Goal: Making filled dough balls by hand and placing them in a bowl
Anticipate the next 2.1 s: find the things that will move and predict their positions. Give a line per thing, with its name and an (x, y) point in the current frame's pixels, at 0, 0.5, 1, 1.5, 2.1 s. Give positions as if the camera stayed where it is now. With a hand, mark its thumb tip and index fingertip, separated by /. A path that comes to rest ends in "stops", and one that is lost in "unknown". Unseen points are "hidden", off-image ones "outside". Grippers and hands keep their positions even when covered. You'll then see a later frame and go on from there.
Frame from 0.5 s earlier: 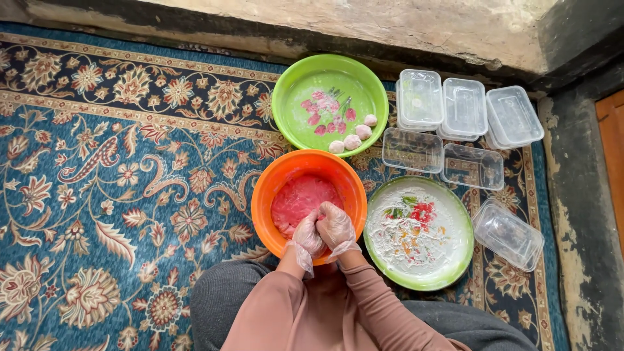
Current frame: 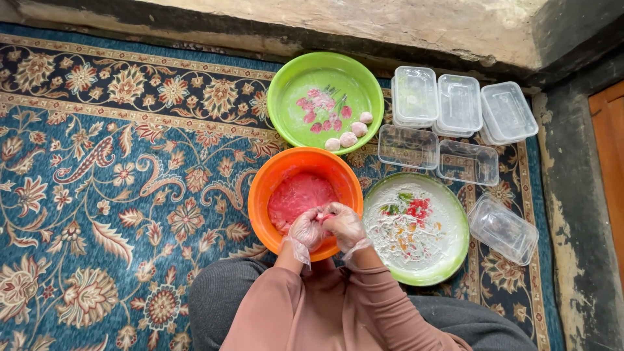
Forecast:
small piece of pink dough: (324, 216) (350, 217) (350, 217) (358, 235) (375, 237)
left hand: (320, 209)/(318, 211) (319, 209)/(317, 212) (329, 204)/(348, 208) (362, 230)/(365, 225) (378, 241)/(383, 234)
right hand: (321, 229)/(316, 219) (343, 223)/(348, 213) (356, 222)/(350, 206) (365, 243)/(357, 234) (380, 253)/(376, 228)

